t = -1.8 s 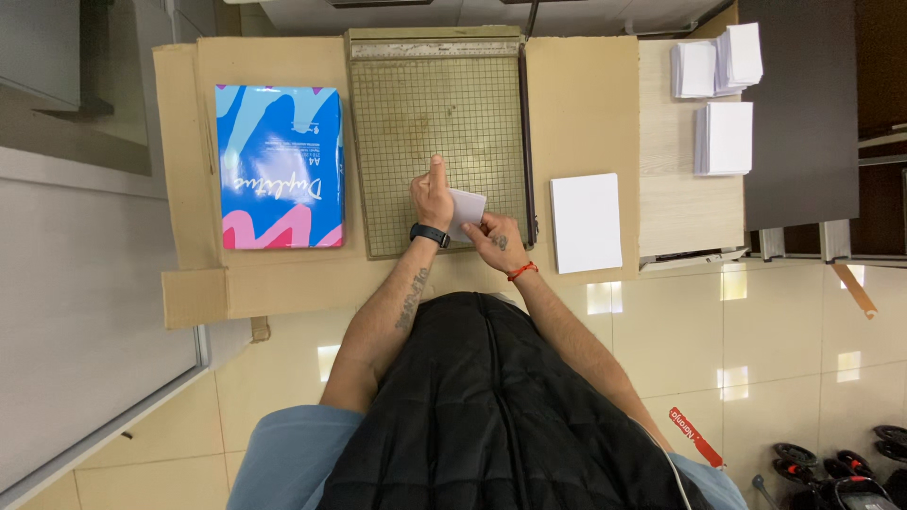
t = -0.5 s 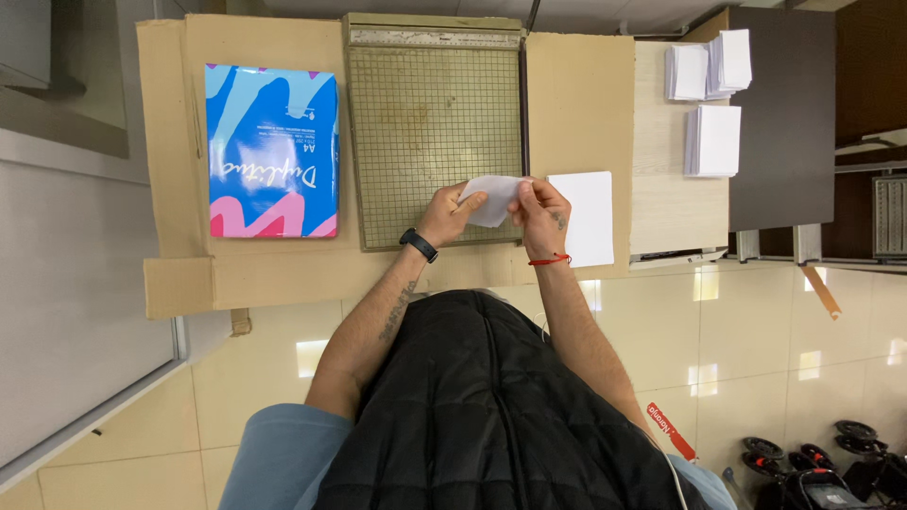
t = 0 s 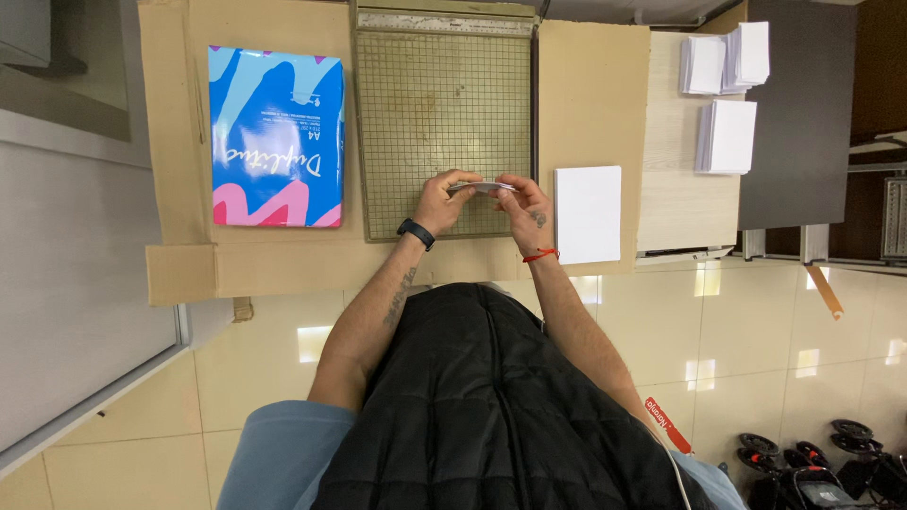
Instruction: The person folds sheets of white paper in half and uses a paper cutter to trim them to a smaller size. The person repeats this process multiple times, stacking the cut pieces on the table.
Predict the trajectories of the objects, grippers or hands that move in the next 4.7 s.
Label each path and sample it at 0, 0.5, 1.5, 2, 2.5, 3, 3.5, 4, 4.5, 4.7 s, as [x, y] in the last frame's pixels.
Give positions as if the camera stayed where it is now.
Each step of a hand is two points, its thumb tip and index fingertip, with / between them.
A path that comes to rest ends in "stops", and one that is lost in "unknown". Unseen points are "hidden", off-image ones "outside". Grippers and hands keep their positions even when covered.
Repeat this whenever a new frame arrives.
small bunch of cut white paper: [482, 187] [476, 186] [519, 189] [580, 115] [580, 94] [570, 82] [558, 79] [567, 85] [566, 126] hidden
left hand: [475, 182]/[484, 172] [477, 183]/[485, 175] [518, 181]/[510, 188] [459, 223]/[442, 212] [464, 281]/[462, 274] [483, 288]/[479, 279] [486, 290]/[481, 283] [478, 289]/[475, 283] [536, 284]/[533, 266] [550, 297]/[542, 263]
right hand: [500, 186]/[501, 174] [503, 176]/[496, 174] [533, 194]/[535, 205] [594, 116]/[594, 125] [603, 99]/[602, 108] [593, 83]/[595, 93] [578, 82]/[581, 90] [593, 89]/[601, 99] [583, 264]/[582, 254] [567, 288]/[571, 253]

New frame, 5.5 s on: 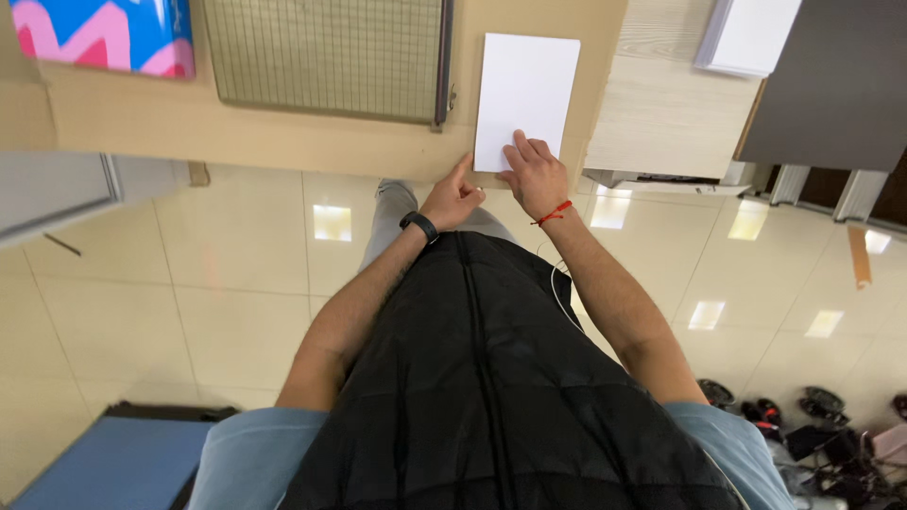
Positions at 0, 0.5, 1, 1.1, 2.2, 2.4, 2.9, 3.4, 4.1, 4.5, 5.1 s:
thin bunch of larger white sheets: [526, 102] [526, 102] [528, 103] [525, 104] [524, 104] [525, 104] [524, 103] [522, 100] [355, 105] [313, 53] [361, 34]
left hand: [483, 193]/[470, 154] [487, 188]/[475, 152] [485, 189]/[478, 154] [485, 191]/[478, 155] [495, 172]/[478, 154] [491, 170]/[478, 153] [477, 169]/[475, 153] [479, 171]/[487, 117] [375, 112]/[336, 53] [283, 53]/[285, 46] [316, 33]/[323, 29]
right hand: [499, 172]/[505, 147] [497, 166]/[508, 140] [497, 169]/[510, 145] [495, 170]/[508, 145] [495, 167]/[506, 147] [495, 168]/[505, 147] [504, 166]/[504, 149] [510, 162]/[503, 142] [441, 96]/[419, 91] [398, 56]/[381, 45] [422, 62]/[418, 61]

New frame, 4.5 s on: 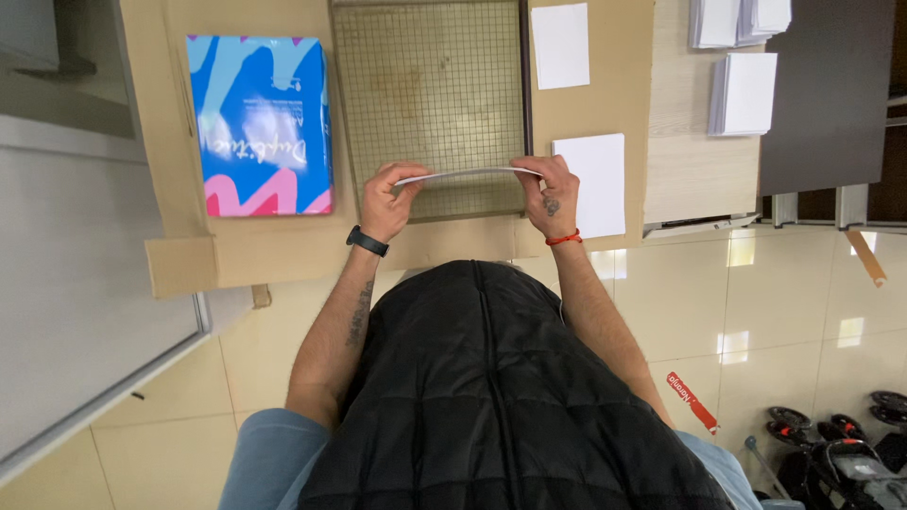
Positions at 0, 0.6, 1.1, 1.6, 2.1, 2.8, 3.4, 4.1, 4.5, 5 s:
thin bunch of larger white sheets: [468, 173] [475, 155] [432, 126] [513, 110] [531, 61] [528, 56] [528, 54] [527, 53] stops
left hand: [426, 177]/[429, 172] [430, 160]/[433, 156] [401, 151]/[401, 158] [473, 128]/[450, 96] [504, 86]/[505, 42] [506, 78]/[506, 33] [507, 76]/[506, 32] [507, 75]/[505, 31] [505, 78]/[504, 33] [517, 84]/[509, 43]
right hand: [518, 165]/[510, 159] [511, 165]/[508, 165] [519, 161]/[518, 160] [545, 126]/[562, 128] [570, 73]/[575, 82] [540, 82]/[554, 108] [541, 80]/[551, 107] [540, 79]/[549, 106] [552, 88]/[560, 110] outside/[710, 20]

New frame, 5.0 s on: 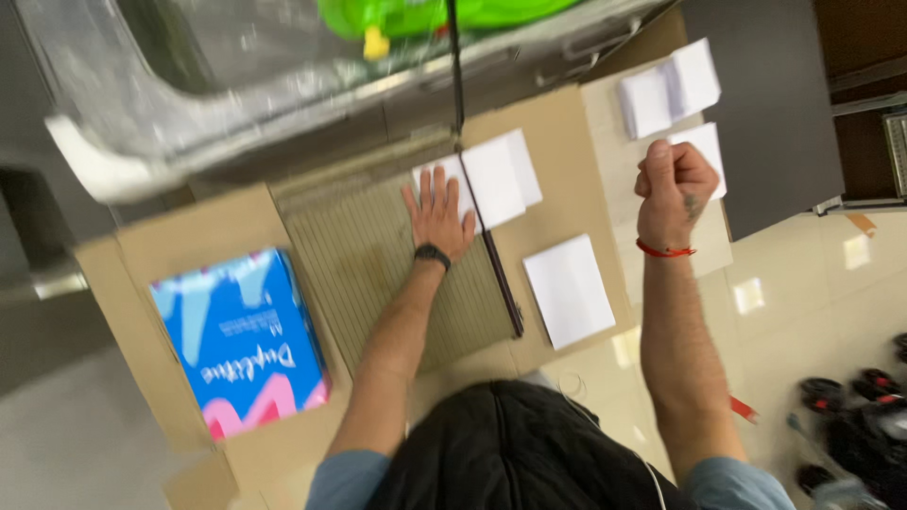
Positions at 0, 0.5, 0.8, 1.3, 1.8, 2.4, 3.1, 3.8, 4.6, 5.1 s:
black paper cutter blade arm: [455, 64] [455, 64] outside [437, 31] [494, 258] [484, 249] [490, 248] [485, 251] [578, 214] outside
left hand: [473, 213]/[455, 178] [475, 200]/[461, 158] [474, 200]/[458, 160] [464, 205]/[449, 164] [463, 214]/[453, 171] [471, 213]/[460, 170] [470, 212]/[458, 171] [471, 216]/[460, 174] [471, 210]/[457, 170] [472, 203]/[454, 161]
right hand: [660, 135]/[646, 161] outside outside outside [552, 408]/[546, 384] [535, 381]/[536, 342] [538, 382]/[539, 343] [525, 357]/[527, 330] [604, 260]/[678, 273] outside

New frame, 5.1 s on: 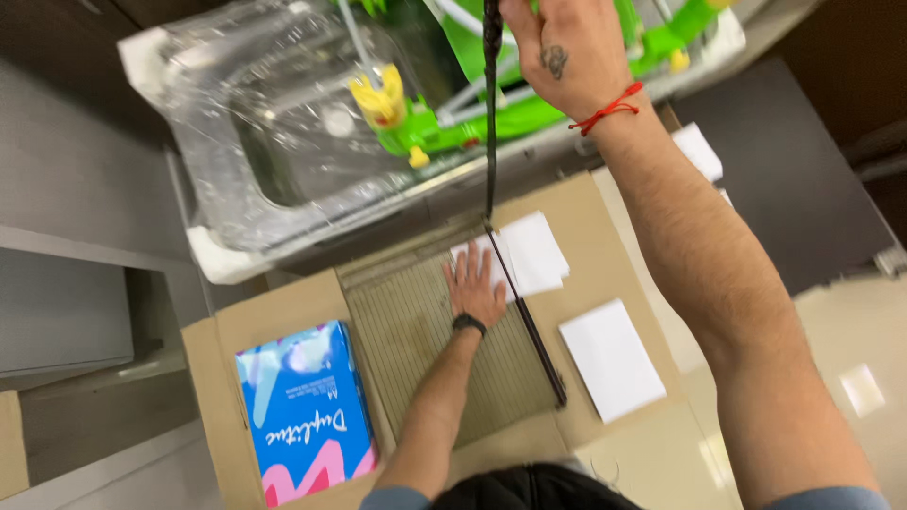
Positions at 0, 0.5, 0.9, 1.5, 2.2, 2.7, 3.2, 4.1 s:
thin bunch of larger white sheets: [499, 265] [500, 263] [511, 266] [529, 255] [527, 254] [527, 254] [527, 254] hidden
black paper cutter blade arm: [492, 92] [460, 46] [503, 157] [503, 157] [503, 157] [503, 157] hidden hidden
left hand: [505, 281]/[487, 246] [505, 275]/[485, 242] [495, 298]/[471, 275] [511, 317]/[491, 288] [583, 389]/[577, 373] [600, 419]/[575, 393] [597, 439]/[579, 403] [618, 418]/[589, 385]
right hand: outside/[529, 12] outside [534, 250]/[534, 249] [553, 266]/[557, 271] [607, 383]/[600, 377] [608, 413]/[593, 386] [611, 406]/[595, 379] [613, 388]/[603, 364]

